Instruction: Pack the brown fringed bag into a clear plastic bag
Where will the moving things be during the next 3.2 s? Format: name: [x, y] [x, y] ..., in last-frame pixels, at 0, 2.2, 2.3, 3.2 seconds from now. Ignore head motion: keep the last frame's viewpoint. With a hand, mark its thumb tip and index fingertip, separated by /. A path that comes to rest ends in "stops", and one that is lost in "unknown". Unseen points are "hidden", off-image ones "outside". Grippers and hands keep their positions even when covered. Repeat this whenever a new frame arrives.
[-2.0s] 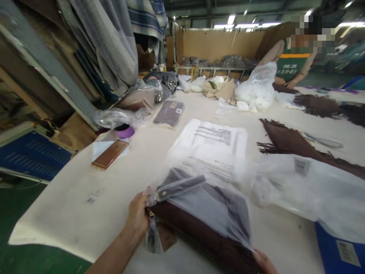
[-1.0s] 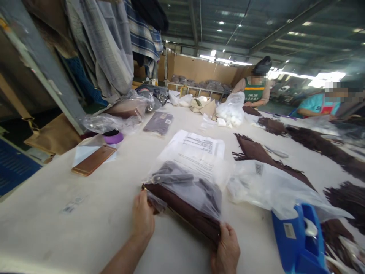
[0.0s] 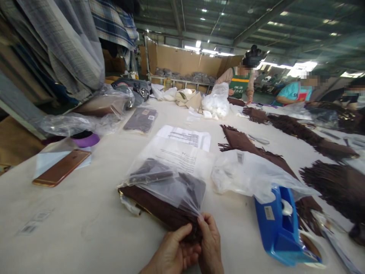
brown fringed bag: [164, 196] [173, 202] [170, 198] [170, 195]
clear plastic bag: [168, 179] [174, 197] [172, 193] [172, 187]
left hand: [190, 224]/[196, 232] [133, 210]/[134, 202] [124, 203]/[123, 192] [136, 199]/[135, 201]

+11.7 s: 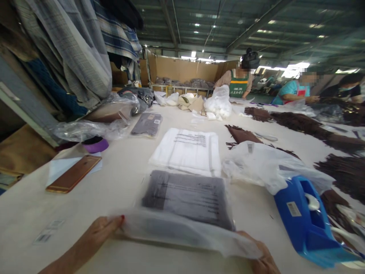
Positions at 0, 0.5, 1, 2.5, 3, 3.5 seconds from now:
clear plastic bag: [185, 213] [181, 207] [181, 209] [181, 203] stops
right hand: [241, 246]/[225, 239] [230, 223]/[228, 231] [228, 223]/[230, 232] [361, 243]/[346, 245] [339, 269]/[329, 273] unknown

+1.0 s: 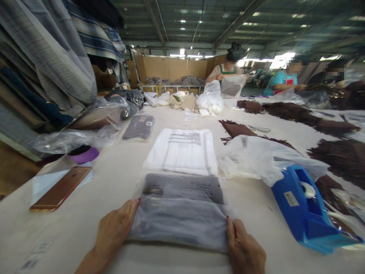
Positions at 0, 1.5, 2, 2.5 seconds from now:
right hand: [228, 222]/[231, 230] [359, 229]/[344, 231] [339, 256]/[330, 261] unknown

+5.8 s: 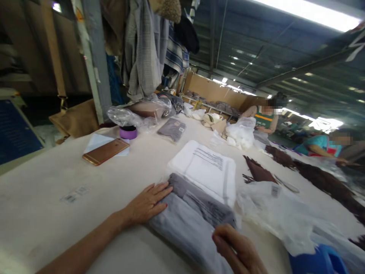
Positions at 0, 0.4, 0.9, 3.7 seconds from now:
right hand: [206, 229]/[207, 241] [176, 199]/[180, 201] [170, 209]/[173, 195] [187, 158]/[185, 154]

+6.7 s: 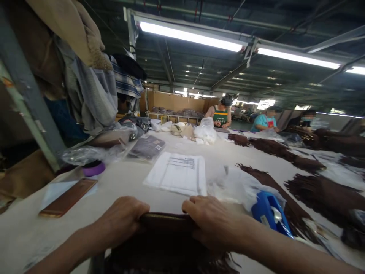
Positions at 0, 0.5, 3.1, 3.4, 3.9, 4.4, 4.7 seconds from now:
brown fringed bag: [165, 244] [163, 232] [175, 231] [175, 233] [159, 232] stops
left hand: [138, 227]/[138, 229] [122, 219]/[127, 210] [245, 270]/[240, 238] [183, 234]/[186, 214] [171, 233]/[175, 213] [153, 236]/[159, 219] [124, 241]/[131, 239]
right hand: [199, 230]/[188, 220] [204, 212]/[205, 215] [208, 242]/[211, 218] [199, 225]/[200, 215] [179, 224]/[186, 214] [177, 229]/[179, 214] [177, 228]/[179, 213]

